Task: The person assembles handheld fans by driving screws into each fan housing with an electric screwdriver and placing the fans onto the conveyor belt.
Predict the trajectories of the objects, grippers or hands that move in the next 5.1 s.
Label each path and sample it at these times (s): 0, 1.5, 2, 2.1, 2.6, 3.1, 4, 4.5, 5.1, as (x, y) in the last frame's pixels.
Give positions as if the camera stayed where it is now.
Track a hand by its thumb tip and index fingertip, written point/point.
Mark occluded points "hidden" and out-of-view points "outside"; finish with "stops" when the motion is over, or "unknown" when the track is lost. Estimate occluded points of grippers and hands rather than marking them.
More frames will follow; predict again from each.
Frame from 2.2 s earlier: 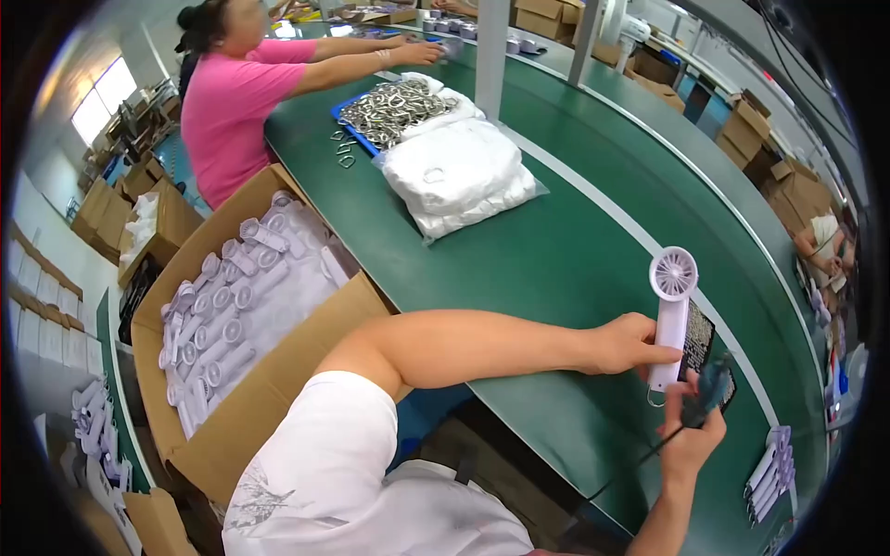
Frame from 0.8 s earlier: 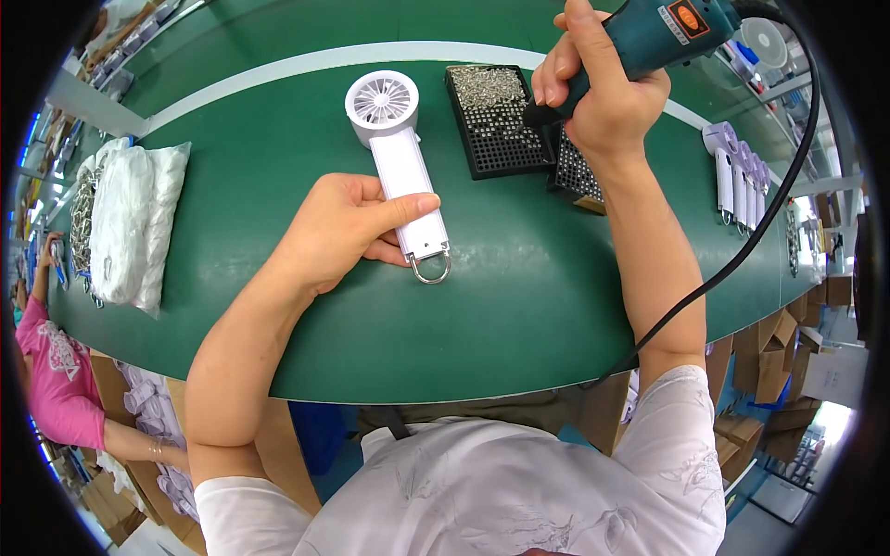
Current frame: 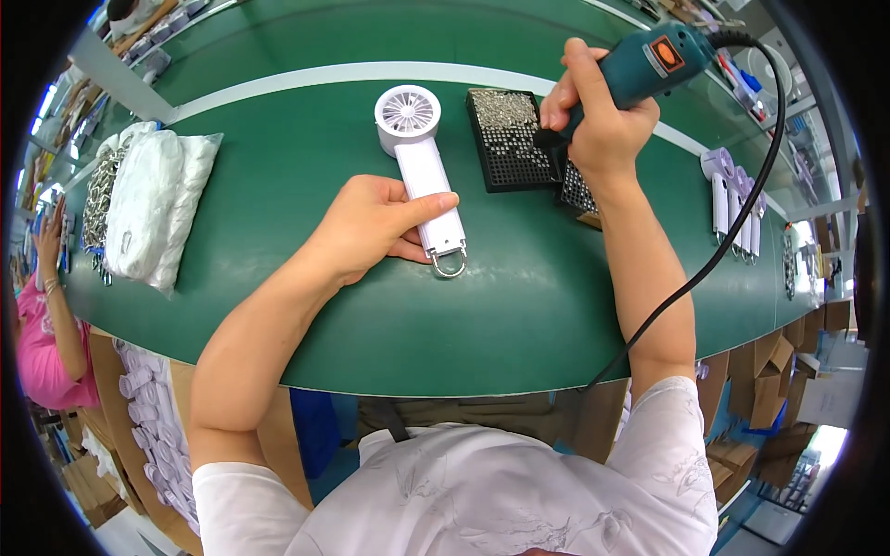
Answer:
teal electric screwdriver: (633, 72) (610, 198) (597, 184) (602, 184) (612, 90) (473, 142) (476, 138) (469, 139) (649, 67)
lavender handheld fan: (423, 174) (428, 169) (428, 167) (428, 167) (387, 147) (416, 248) (456, 264) (453, 260) (472, 260)
left hand: (455, 197)/(441, 217) (462, 197)/(447, 220) (461, 192)/(446, 216) (461, 191)/(446, 215) (382, 196)/(351, 184) (415, 299)/(391, 272) (444, 270)/(452, 241) (424, 237)/(446, 160) (443, 235)/(460, 170)
right hand: (570, 49)/(569, 55) (493, 185)/(507, 208) (473, 191)/(491, 172) (471, 195)/(489, 180) (540, 80)/(531, 89) (462, 180)/(465, 176) (454, 176)/(471, 176) (454, 184)/(463, 182) (606, 13)/(596, 41)

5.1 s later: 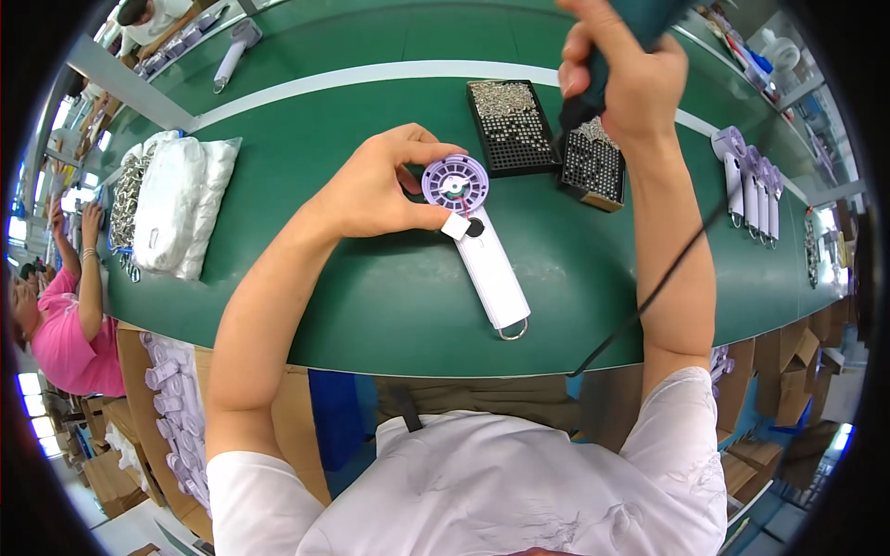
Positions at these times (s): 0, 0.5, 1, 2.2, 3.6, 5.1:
teal electric screwdriver: (626, 39) (627, 43) (626, 50) (630, 54) (632, 90) (747, 118)
lavender handheld fan: (478, 245) (494, 259) (495, 258) (495, 259) stops
left hand: (448, 221)/(463, 159) (471, 237)/(488, 173) (471, 236)/(488, 168) (473, 235)/(477, 170) (476, 236)/(491, 174) (476, 234)/(493, 172)
right hand: outside/(571, 21) (575, 10)/(572, 39) (572, 18)/(570, 45) (581, 31)/(575, 43) (581, 48)/(527, 68) (694, 77)/(658, 63)

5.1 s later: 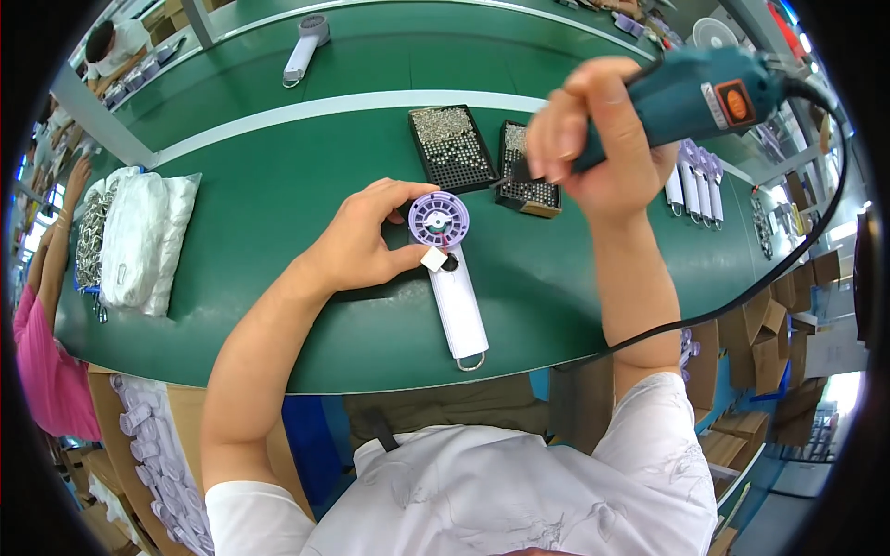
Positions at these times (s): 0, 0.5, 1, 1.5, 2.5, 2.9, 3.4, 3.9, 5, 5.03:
teal electric screwdriver: (656, 108) (646, 136) (631, 130) (616, 124) (577, 116) (576, 115) (587, 107) (590, 112) (582, 105) (583, 104)
left hand: (426, 250)/(438, 192) (432, 257)/(434, 194) (433, 258)/(433, 194) (427, 252)/(437, 191) (437, 250)/(442, 194) (437, 250)/(442, 193) (431, 254)/(444, 191) (433, 210)/(435, 196) (435, 247)/(444, 190) (435, 247)/(444, 190)
right hand: (605, 83)/(573, 76) (606, 106)/(594, 111) unknown

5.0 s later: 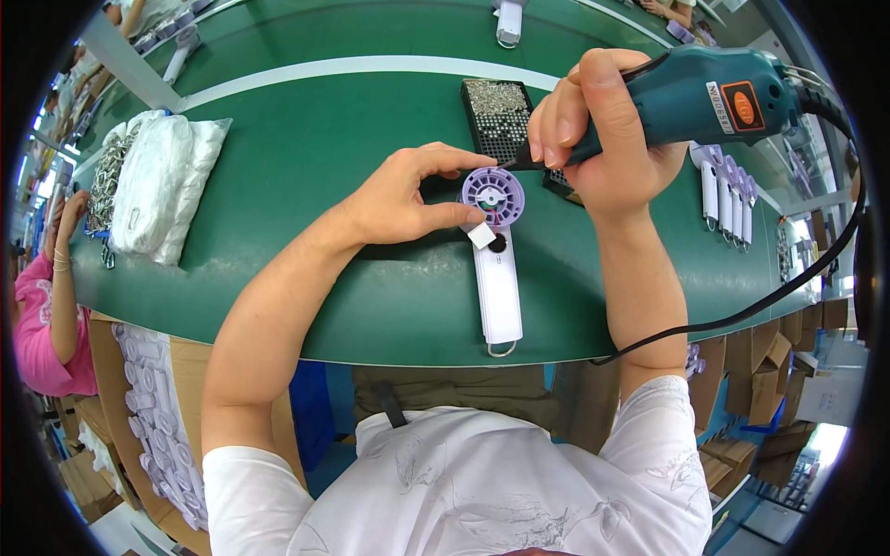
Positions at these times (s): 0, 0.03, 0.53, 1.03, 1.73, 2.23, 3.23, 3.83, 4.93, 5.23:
teal electric screwdriver: (667, 106) (668, 105) (616, 89) (565, 66) (632, 68) (622, 71) (663, 88) (635, 86) (633, 113) (542, 254)
right hand: (608, 70)/(577, 70) (605, 69)/(574, 70) (527, 64)/(527, 78) (478, 68)/(485, 88) (590, 43)/(584, 48) (576, 46)/(574, 57) (630, 36)/(607, 55) (586, 61)/(570, 89) (567, 148)/(544, 137) (528, 280)/(543, 224)

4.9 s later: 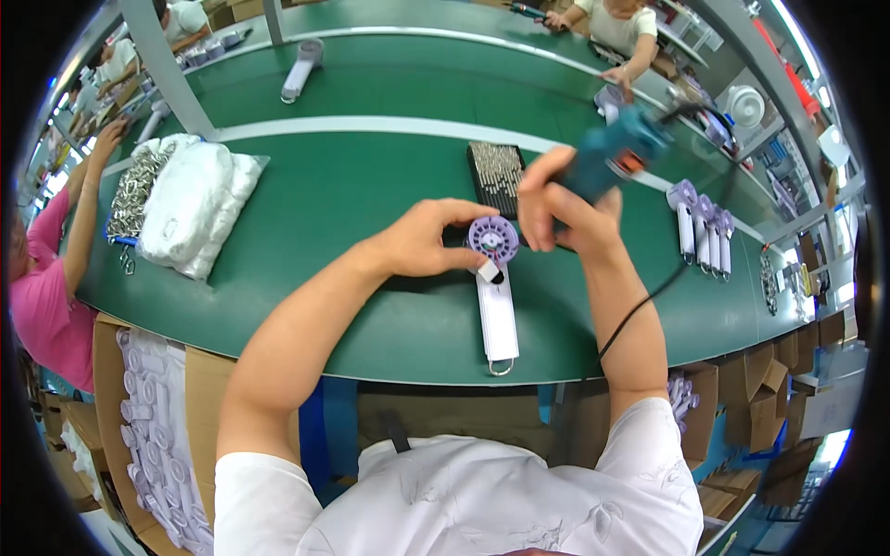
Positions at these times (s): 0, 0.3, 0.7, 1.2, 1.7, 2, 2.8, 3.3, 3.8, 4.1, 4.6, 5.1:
teal electric screwdriver: (601, 164) (535, 279) (548, 340) (666, 238) (667, 185) (672, 184) (677, 192) (677, 173) (618, 128) (613, 129) (604, 132) (596, 126)
lavender handheld fan: (495, 289) (502, 289) (538, 289) (667, 211) (674, 217) stops
lavender handheld fan: (300, 71) (300, 71) (300, 71) (300, 71) (300, 71) (300, 71) (397, 43) (486, 149) (457, 145) (465, 145) stops
left hand: (482, 263)/(496, 215) (482, 265)/(490, 214) (497, 278)/(509, 221) (486, 248)/(488, 212) (474, 221)/(470, 201) (419, 135)/(407, 133) (375, 50)/(377, 64) (437, 167)/(441, 186) (453, 183)/(447, 201) (459, 190)/(447, 204) stops
right hand: (552, 193)/(536, 186) (525, 302)/(536, 255) (548, 351)/(566, 314) (658, 248)/(671, 249) (643, 167)/(646, 179) (646, 166)/(642, 173) (655, 174)/(649, 178) (644, 149)/(639, 152) (589, 101)/(576, 109) (584, 107)/(565, 109) (577, 109)/(561, 115) (554, 110)/(551, 125)

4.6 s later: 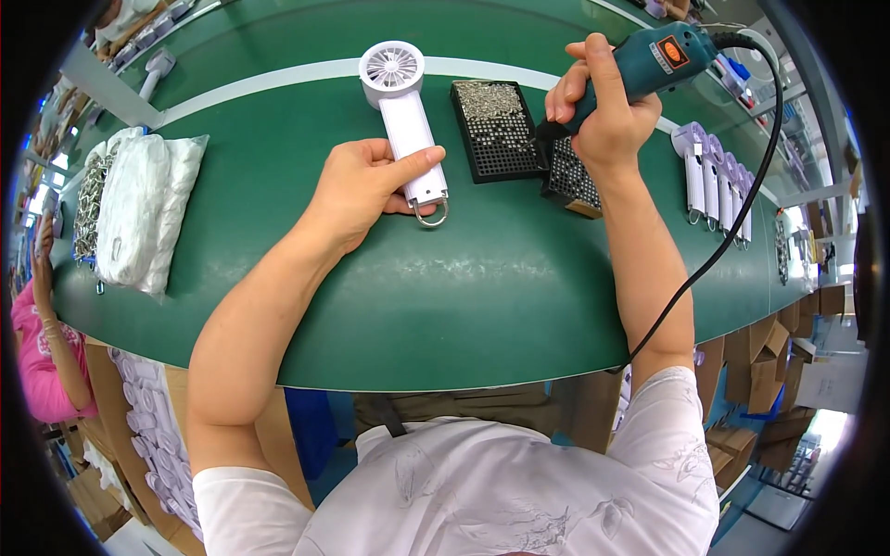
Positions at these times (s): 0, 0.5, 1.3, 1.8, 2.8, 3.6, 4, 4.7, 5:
teal electric screwdriver: (634, 75) (624, 67) (637, 137) (618, 136) (698, 177) (468, 131) (473, 126) (640, 71) (637, 73)
lavender handheld fan: (407, 128) (409, 132) (388, 149) (379, 155) (342, 163) (512, 312) (520, 318) (509, 286) (514, 285)
left hand: (441, 151)/(425, 165) (440, 149)/(424, 164) (454, 158)/(439, 176) (455, 161)/(441, 178) (436, 175)/(398, 172) (422, 280)/(396, 252) (432, 243)/(430, 170) (466, 247)/(473, 175) (470, 247)/(476, 173)
right hand: (597, 42)/(573, 48) (564, 42)/(561, 62) (608, 93)/(556, 98) (573, 98)/(535, 101) (650, 123)/(602, 108) (459, 175)/(466, 171) (452, 168)/(473, 167) (592, 37)/(578, 47) (597, 32)/(580, 53)

